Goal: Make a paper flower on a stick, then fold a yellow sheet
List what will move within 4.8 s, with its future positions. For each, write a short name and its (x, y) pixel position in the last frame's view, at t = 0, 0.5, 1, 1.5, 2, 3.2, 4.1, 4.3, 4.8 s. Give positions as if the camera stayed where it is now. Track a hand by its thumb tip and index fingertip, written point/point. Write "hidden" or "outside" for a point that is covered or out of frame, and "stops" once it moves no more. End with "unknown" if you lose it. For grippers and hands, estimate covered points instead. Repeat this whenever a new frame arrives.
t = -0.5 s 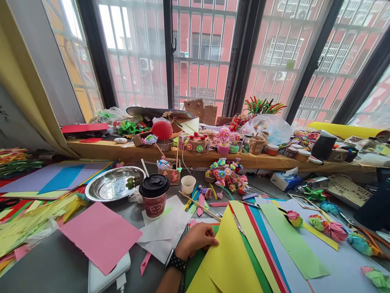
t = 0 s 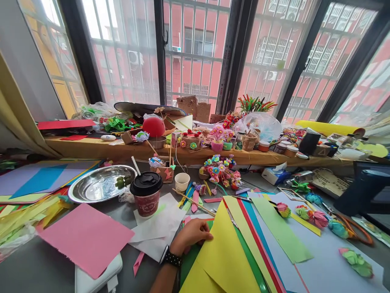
yellow paper sheet: (221, 260) (220, 275) (223, 268) (226, 272) (223, 265) (222, 263) (214, 263) stops
left hand: (214, 239)/(208, 237) (215, 239)/(208, 237) (217, 238)/(207, 235) (217, 237)/(210, 235) (220, 247)/(225, 234) (221, 250)/(225, 240) (219, 218)/(224, 217) (217, 216)/(223, 215) (213, 209)/(219, 209)

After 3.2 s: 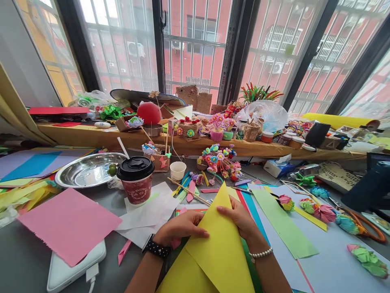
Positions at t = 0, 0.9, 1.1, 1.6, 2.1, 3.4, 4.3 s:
yellow paper sheet: (214, 254) (206, 254) (204, 253) (203, 255) (201, 255) (204, 259) (222, 251)
left hand: (213, 240)/(219, 230) (213, 207)/(219, 206) (211, 205)/(218, 204) (207, 197)/(214, 197) (205, 195)/(210, 198) (201, 193)/(204, 199) (214, 221)/(212, 230)
right hand: (218, 207)/(218, 199) (202, 235)/(196, 215) (204, 219)/(196, 211) (203, 215)/(198, 212) (200, 224)/(198, 220) (212, 263)/(203, 247) (229, 236)/(223, 222)

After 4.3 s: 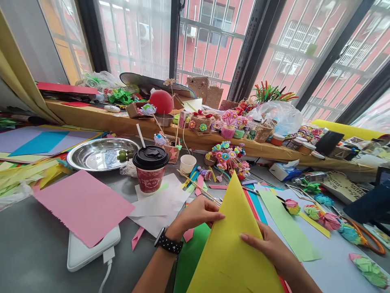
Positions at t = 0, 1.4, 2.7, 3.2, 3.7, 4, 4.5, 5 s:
yellow paper sheet: (235, 247) (228, 257) (221, 246) (221, 246) (221, 245) (221, 245) (224, 244) (225, 242)
left hand: (228, 217)/(225, 225) (224, 199)/(228, 202) (221, 197)/(217, 210) (223, 199)/(223, 208) (223, 197)/(224, 208) (223, 197)/(224, 210) (225, 200)/(227, 209) (227, 198)/(230, 205)
right hand: (243, 233)/(232, 218) (237, 262)/(224, 239) (216, 185)/(212, 190) (217, 186)/(214, 190) (218, 186)/(214, 190) (219, 186)/(215, 190) (221, 184)/(220, 191) (220, 182)/(222, 191)

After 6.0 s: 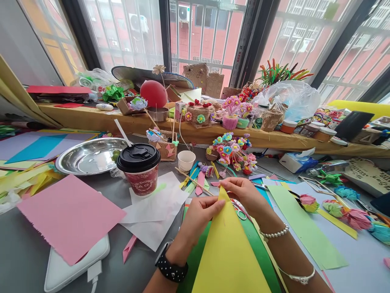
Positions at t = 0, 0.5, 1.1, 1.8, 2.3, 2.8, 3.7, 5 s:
yellow paper sheet: (227, 254) (224, 254) (228, 256) (226, 253) (224, 251) (224, 247) (227, 245) (225, 249)
left hand: (229, 201)/(232, 202) (221, 196)/(225, 202) (227, 201)/(227, 202) (223, 199)/(228, 202) (222, 198)/(226, 201) (223, 199)/(222, 207) (226, 201)/(225, 208) (222, 199)/(222, 202)
right hand: (221, 182)/(220, 189) (218, 185)/(217, 191) (222, 186)/(224, 191) (223, 185)/(228, 190) (224, 183)/(224, 184) (225, 180)/(226, 184) (227, 177)/(224, 183) (221, 184)/(223, 193)

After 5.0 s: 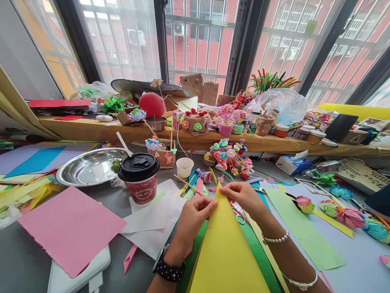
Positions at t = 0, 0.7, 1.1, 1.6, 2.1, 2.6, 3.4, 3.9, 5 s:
yellow paper sheet: (224, 253) (231, 253) (232, 250) (233, 248) (231, 246) (232, 246) (234, 240) (236, 238) (239, 235)
right hand: (218, 189)/(221, 198) (223, 183)/(226, 192) (221, 189)/(226, 199) (221, 187)/(226, 195) (224, 188)/(229, 199) (225, 188)/(229, 197) (233, 189)/(236, 198) (235, 185)/(237, 193) (238, 183)/(238, 190)

